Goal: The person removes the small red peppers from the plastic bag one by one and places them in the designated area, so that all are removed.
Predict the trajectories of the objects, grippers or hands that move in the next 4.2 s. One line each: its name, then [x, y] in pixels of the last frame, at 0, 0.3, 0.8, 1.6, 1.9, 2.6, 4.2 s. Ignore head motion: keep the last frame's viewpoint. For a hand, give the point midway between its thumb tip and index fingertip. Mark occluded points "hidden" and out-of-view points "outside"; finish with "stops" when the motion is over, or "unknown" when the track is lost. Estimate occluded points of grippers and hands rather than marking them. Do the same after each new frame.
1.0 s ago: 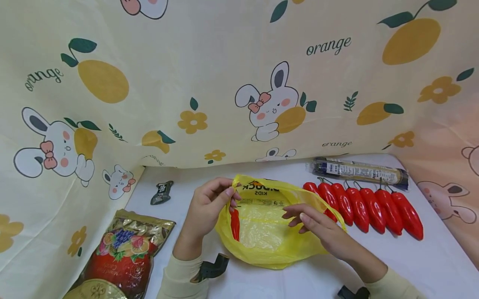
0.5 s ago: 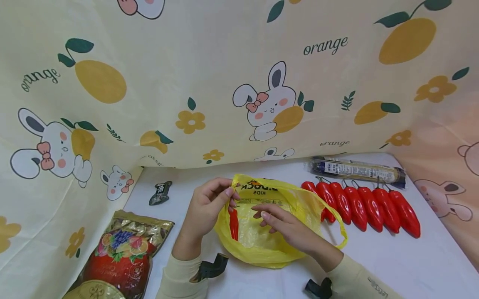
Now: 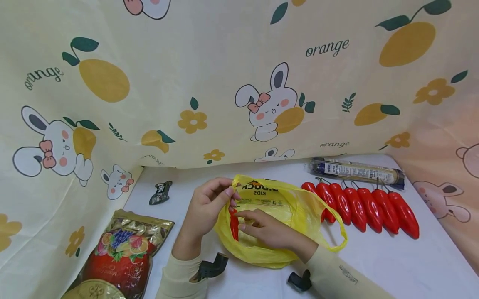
small red pepper: [234, 224] [234, 224] [239, 229] [244, 231] [246, 229] [261, 226] hidden
right hand: [240, 220] [238, 224] [239, 227] [240, 226] [244, 222] [259, 215] unknown

